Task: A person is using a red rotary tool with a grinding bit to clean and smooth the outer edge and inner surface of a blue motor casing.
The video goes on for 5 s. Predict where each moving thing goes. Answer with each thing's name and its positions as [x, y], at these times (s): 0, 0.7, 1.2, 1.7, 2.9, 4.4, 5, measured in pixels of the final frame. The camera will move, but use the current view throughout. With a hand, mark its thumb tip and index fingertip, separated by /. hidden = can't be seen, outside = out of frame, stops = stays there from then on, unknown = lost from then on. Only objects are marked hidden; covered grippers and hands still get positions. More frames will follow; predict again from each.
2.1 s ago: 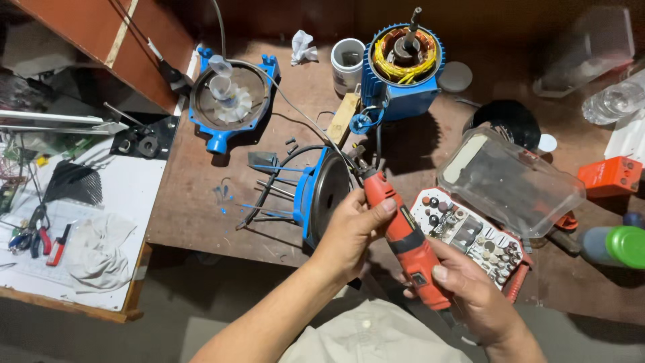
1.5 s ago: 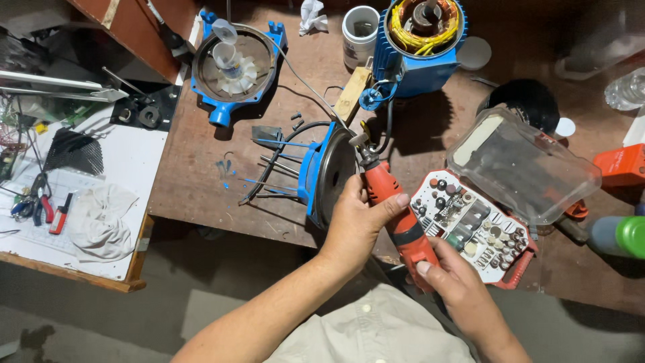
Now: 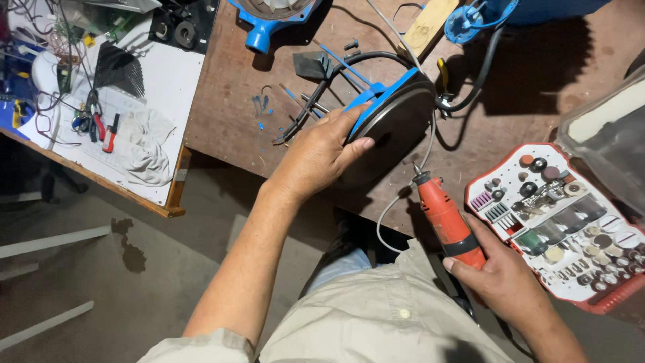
red rotary tool: [448, 226] [429, 195] [425, 194] [424, 193] [425, 195] [490, 246] [435, 218]
blue motor end cover with long bolts: [388, 123] [377, 119] [376, 123] [374, 125] [375, 126] [355, 120] [202, 78]
left hand: [370, 149]/[373, 109] [366, 134]/[370, 97] [363, 139]/[368, 104] [362, 143]/[367, 108] [362, 144]/[367, 110] [357, 110]/[356, 101] [227, 117]/[232, 105]
right hand: [451, 267]/[459, 218] [435, 238]/[440, 187] [432, 237]/[441, 186] [428, 237]/[433, 189] [429, 237]/[431, 190] [492, 300]/[494, 239] [440, 270]/[447, 203]

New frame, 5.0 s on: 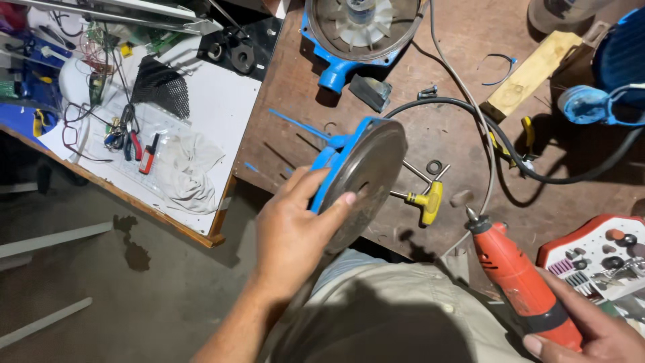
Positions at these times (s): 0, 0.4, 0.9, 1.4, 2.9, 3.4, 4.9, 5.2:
red rotary tool: [522, 288] [452, 252] [418, 225] [378, 201] [348, 204] [347, 213] [356, 199] [362, 193]
blue motor end cover with long bolts: [357, 182] [281, 173] [262, 188] [260, 206] [252, 210] stops
left hand: [349, 200]/[346, 180] [270, 180]/[270, 171] [257, 203]/[245, 192] [242, 223]/[230, 213] [247, 233]/[230, 224] stops
right hand: [531, 348]/[536, 274] [462, 300]/[458, 239] [436, 267]/[421, 214] [403, 229]/[380, 187] [376, 222]/[345, 187] [372, 237]/[350, 196] [385, 216]/[348, 183] [390, 215]/[360, 183]

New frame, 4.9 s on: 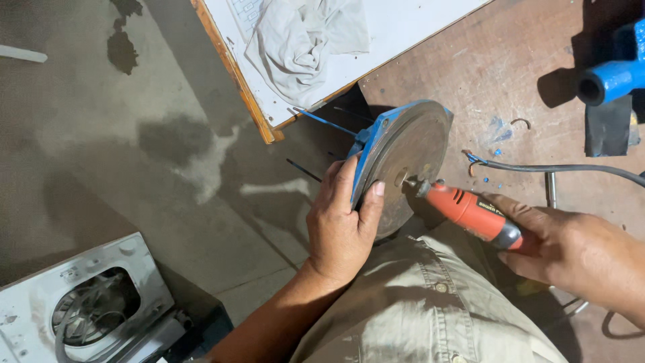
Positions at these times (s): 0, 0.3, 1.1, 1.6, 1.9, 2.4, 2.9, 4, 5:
red rotary tool: [486, 222] [502, 224] [486, 217] [498, 224] [493, 221] [485, 223] [498, 223] [490, 220] [485, 225]
right hand: [511, 268]/[489, 199] [524, 275]/[507, 212] [522, 260]/[492, 195] [522, 263]/[487, 216] [519, 264]/[492, 205] [515, 271]/[495, 201] [517, 262]/[487, 210] [517, 263]/[490, 203] [513, 273]/[493, 201]

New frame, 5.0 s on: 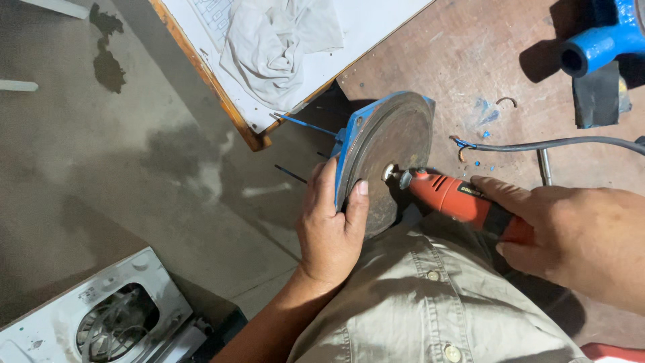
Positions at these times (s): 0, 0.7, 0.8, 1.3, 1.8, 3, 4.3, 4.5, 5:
red rotary tool: [477, 211] [482, 213] [492, 214] [480, 216] [480, 215] [472, 237] [487, 226] [483, 226] [470, 227]
right hand: [509, 257]/[483, 185] [504, 257]/[482, 195] [513, 256]/[492, 196] [498, 259]/[478, 204] [504, 258]/[487, 197] [482, 280]/[453, 232] [498, 267]/[470, 213] [495, 273]/[476, 204] [489, 274]/[471, 209]

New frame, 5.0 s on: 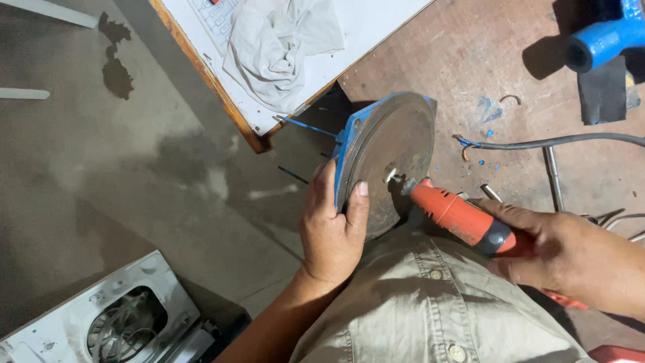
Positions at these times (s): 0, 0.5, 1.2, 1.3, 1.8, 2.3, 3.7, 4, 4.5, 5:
red rotary tool: [476, 227] [500, 244] [543, 275] [534, 267] [487, 226] [469, 213] [483, 222] [478, 222] stops
blue motor end cover with long bolts: [385, 164] [374, 169] [394, 187] [400, 167] [410, 131] stops
left hand: [360, 193]/[337, 165] [354, 161]/[347, 147] [381, 252]/[356, 216] [384, 231]/[359, 196] [380, 190]/[364, 151] [383, 189]/[369, 148] [380, 189]/[364, 152] stops
right hand: [496, 275]/[476, 209] [514, 292]/[483, 245] [531, 323]/[506, 226] [548, 319]/[534, 243] [505, 282]/[493, 210] [496, 272]/[486, 193] [493, 270]/[467, 211] [488, 269]/[453, 211] [495, 275]/[469, 217] [488, 274]/[459, 233]

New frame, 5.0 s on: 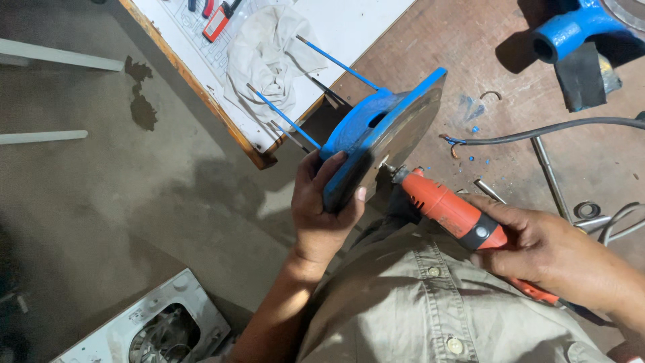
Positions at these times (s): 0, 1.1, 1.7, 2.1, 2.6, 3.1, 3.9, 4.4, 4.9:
red rotary tool: [464, 220] [463, 221] [450, 214] [447, 207] [452, 207] [442, 212] [445, 205] [448, 207] [443, 208]
blue motor end cover with long bolts: [380, 137] [380, 138] [381, 140] [385, 141] [381, 136] [385, 149] [379, 152] stops
left hand: [361, 195]/[341, 161] [360, 195]/[341, 163] [351, 184]/[344, 151] [358, 169]/[348, 136] [370, 149]/[361, 113] [367, 163]/[361, 129] [362, 166]/[353, 133] stops
right hand: [476, 267]/[447, 229] [474, 267]/[448, 220] [468, 266]/[453, 204] [460, 257]/[459, 199] [455, 254]/[455, 199] [446, 261]/[456, 204] [452, 250]/[453, 196] [457, 254]/[444, 202] [454, 256]/[443, 203]

